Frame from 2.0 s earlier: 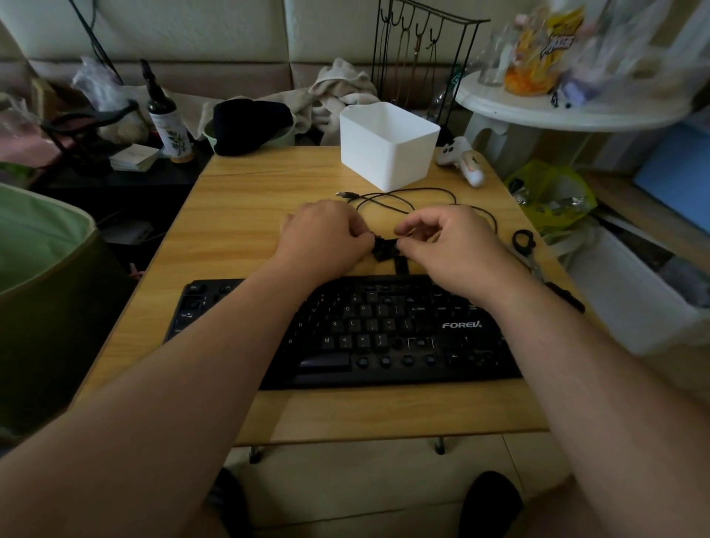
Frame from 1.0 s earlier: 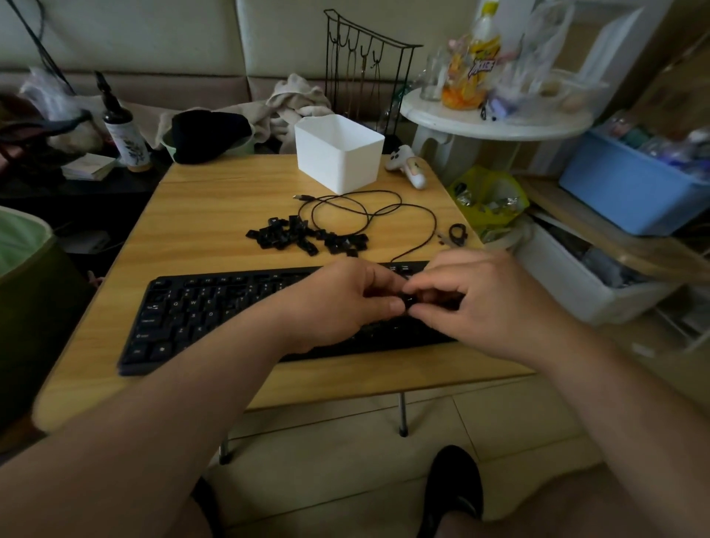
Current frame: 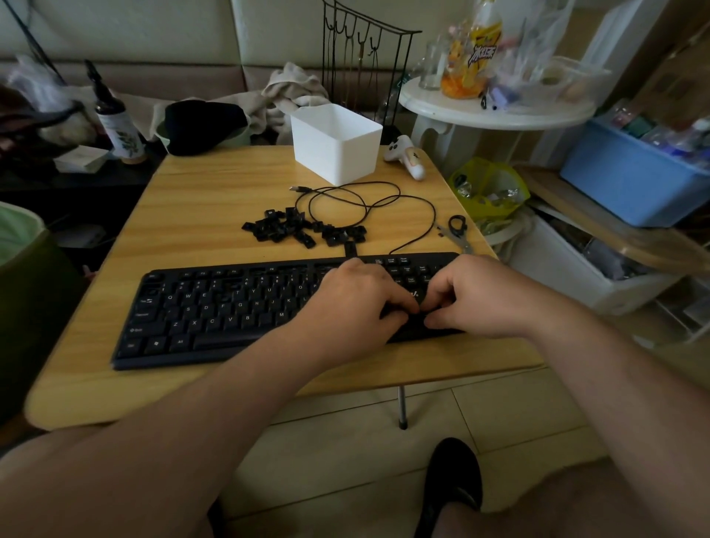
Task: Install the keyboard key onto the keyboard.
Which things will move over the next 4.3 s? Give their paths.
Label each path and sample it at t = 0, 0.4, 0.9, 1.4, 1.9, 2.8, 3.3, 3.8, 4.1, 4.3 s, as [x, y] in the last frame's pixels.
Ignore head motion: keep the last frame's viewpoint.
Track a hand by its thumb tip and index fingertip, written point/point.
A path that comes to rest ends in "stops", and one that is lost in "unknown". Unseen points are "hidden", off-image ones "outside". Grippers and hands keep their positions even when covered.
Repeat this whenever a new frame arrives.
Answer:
small black keycap: [418, 312] [412, 309] [405, 305] stops
long black keycap: [351, 250] [351, 250] [351, 250] [351, 250] [346, 248] [370, 221] [387, 226] [374, 221] [358, 230] [357, 262]
left hand: [408, 310]/[424, 304] [413, 312]/[434, 310] [361, 263]/[373, 258] [330, 242]/[341, 227] [345, 245]/[357, 238] [363, 243]/[375, 219] [385, 241]/[384, 228] [367, 229]/[358, 230] [343, 235]/[352, 218] [331, 245]/[341, 241]
right hand: [421, 322]/[417, 316] [424, 319]/[422, 318] [434, 285]/[436, 285] [407, 308]/[429, 301] [360, 240]/[379, 250] [368, 239]/[362, 202] [389, 246]/[379, 209] [376, 235]/[372, 206] [362, 235]/[358, 226] [361, 264]/[355, 256]

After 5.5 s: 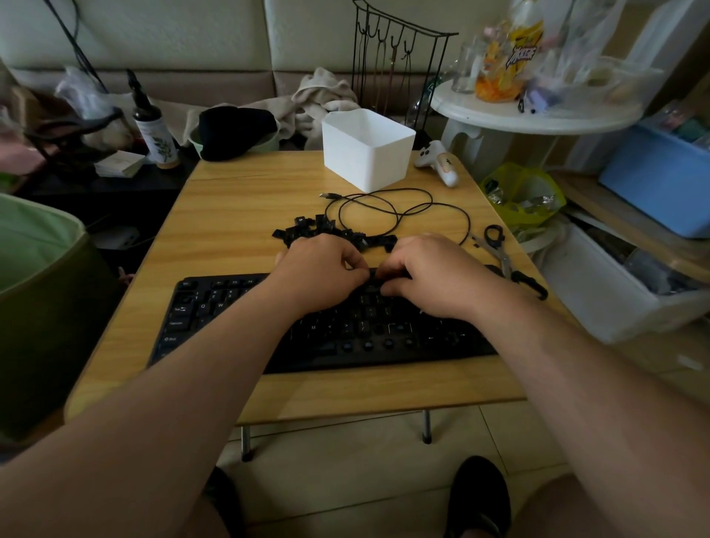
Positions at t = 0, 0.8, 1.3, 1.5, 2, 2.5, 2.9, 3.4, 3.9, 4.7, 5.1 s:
long black keycap: [375, 281] [385, 248] [386, 249] [392, 258] [387, 280] [386, 285] [385, 285] [376, 282] [376, 282] hidden hidden
small square black keycap: [389, 247] [389, 247] [389, 247] [389, 247] [389, 247] [389, 247] [389, 247] [389, 247] [389, 238] [387, 220] [397, 231]
left hand: [368, 269]/[365, 274] [379, 240]/[380, 249] [379, 243]/[384, 252] [384, 259]/[384, 256] [372, 254]/[376, 252] [386, 268]/[378, 272] [385, 268]/[377, 271] [360, 244]/[358, 248] [363, 241]/[369, 245] [391, 231]/[387, 206] [400, 236]/[395, 223]
right hand: [375, 284]/[371, 279] [393, 247]/[391, 253] [392, 251]/[393, 255] [395, 260]/[387, 249] [392, 281]/[387, 270] [391, 288]/[389, 279] [393, 282]/[388, 279] [398, 249]/[396, 252] [384, 247]/[388, 246] [391, 216]/[390, 214] [400, 223]/[394, 226]

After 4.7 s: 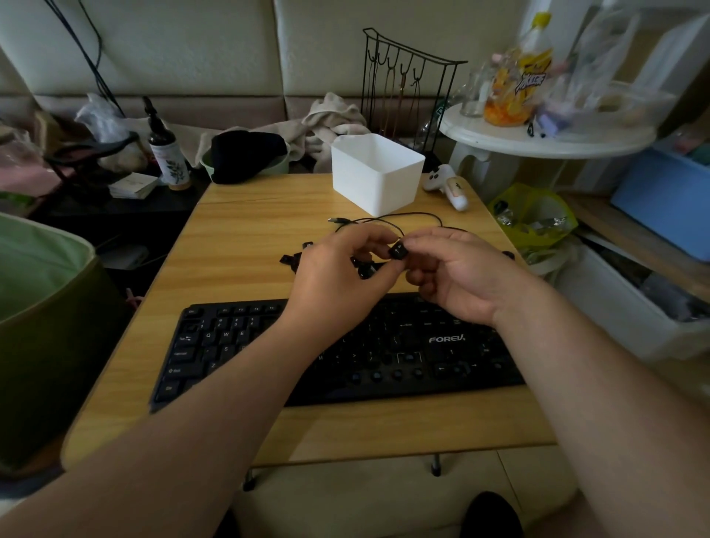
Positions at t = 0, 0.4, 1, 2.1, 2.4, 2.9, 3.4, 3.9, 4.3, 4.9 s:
small square black keycap: [397, 251] [407, 263] [476, 286] [482, 329] [481, 330] [482, 331] [486, 318] [481, 318] [478, 324] [475, 326]
left hand: [400, 262]/[397, 237] [410, 269]/[406, 255] [467, 285]/[466, 276] [438, 323]/[480, 309] [443, 327]/[486, 316] [456, 328]/[490, 314] [431, 305]/[455, 297] [428, 316]/[459, 309] [441, 326]/[469, 321] [442, 329]/[468, 323]
right hand: [401, 247]/[400, 245] [410, 254]/[404, 258] [479, 296]/[466, 277] [481, 334]/[471, 325] [480, 338]/[469, 329] [483, 331]/[471, 335] [484, 320]/[480, 320] [471, 321]/[480, 324] [469, 324]/[483, 329] [473, 330]/[489, 336]

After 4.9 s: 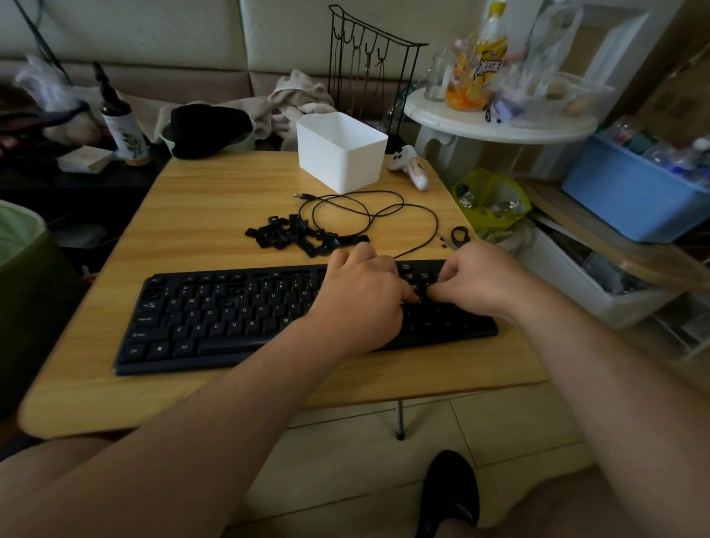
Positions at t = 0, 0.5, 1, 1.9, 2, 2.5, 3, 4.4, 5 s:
small square black keycap: [428, 289] [423, 288] [425, 294] [425, 292] [425, 292] [429, 285] [432, 287] [438, 276] [438, 273]
left hand: [398, 292]/[422, 287] [399, 294]/[422, 288] [398, 296]/[421, 289] [396, 291]/[420, 292] [396, 292]/[420, 292] [395, 293]/[422, 291] [395, 295]/[421, 292] [419, 284]/[421, 279] [433, 275]/[432, 275]
right hand: [426, 294]/[440, 298] [421, 288]/[431, 294] [430, 299]/[433, 302] [427, 294]/[430, 300] [428, 293]/[431, 299] [428, 286]/[429, 284] [428, 290]/[437, 289] [439, 279]/[431, 271] [450, 282]/[435, 265]

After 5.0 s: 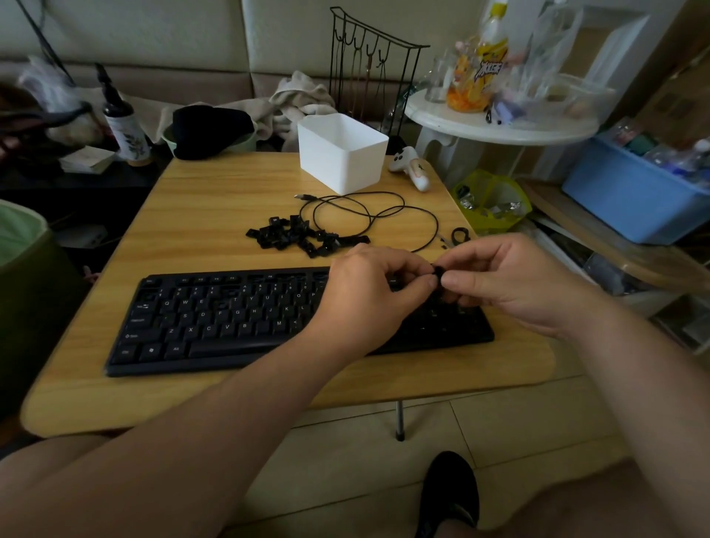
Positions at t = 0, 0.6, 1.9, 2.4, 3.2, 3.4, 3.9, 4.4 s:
small square black keycap: [438, 274] [442, 286] [427, 301] [428, 300] [426, 300] [424, 299] stops
left hand: [433, 276]/[432, 276] [394, 292]/[405, 285] [337, 286]/[347, 282] [343, 287]/[352, 281] [348, 291]/[357, 285] [349, 291]/[359, 284] [359, 303]/[369, 296] [360, 305]/[372, 297]
right hand: [449, 283]/[435, 266] [442, 295]/[431, 284] [426, 298]/[425, 301] [429, 297]/[422, 293] [421, 300]/[418, 295] [417, 297]/[424, 299] [420, 298]/[424, 295] [418, 300]/[419, 292]

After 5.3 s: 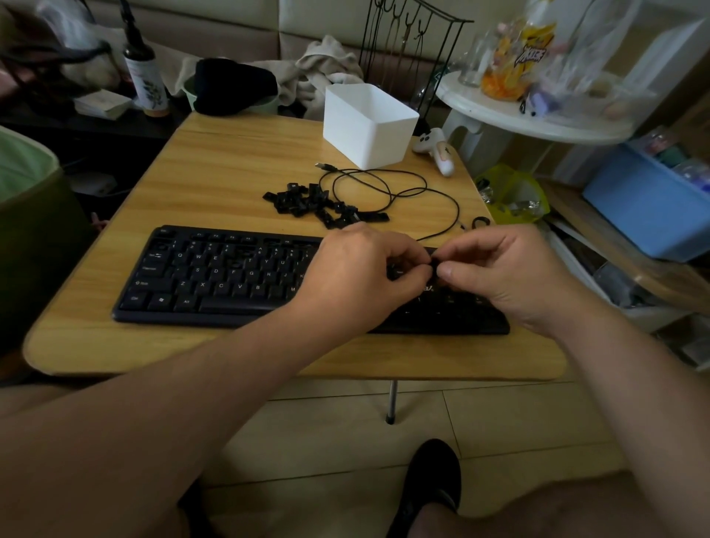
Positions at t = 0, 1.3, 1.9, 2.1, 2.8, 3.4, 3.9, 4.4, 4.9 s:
small square black keycap: [434, 264] [446, 286] [445, 285] [444, 284] [448, 286] [448, 288] [449, 281] [455, 284] hidden
left hand: [428, 265]/[428, 264] [394, 296]/[412, 289] [399, 300]/[411, 292] [398, 300]/[410, 291] [399, 298]/[414, 289] [400, 299]/[415, 289] [411, 289]/[407, 292] [411, 288]/[397, 295] [357, 217]/[370, 215]
right hand: [440, 273]/[435, 256] [444, 290]/[441, 282] [444, 289]/[439, 285] [444, 287]/[439, 286] [448, 284]/[436, 276] [449, 288]/[442, 288] [442, 283]/[454, 282] [450, 281]/[459, 278] [398, 242]/[399, 244]

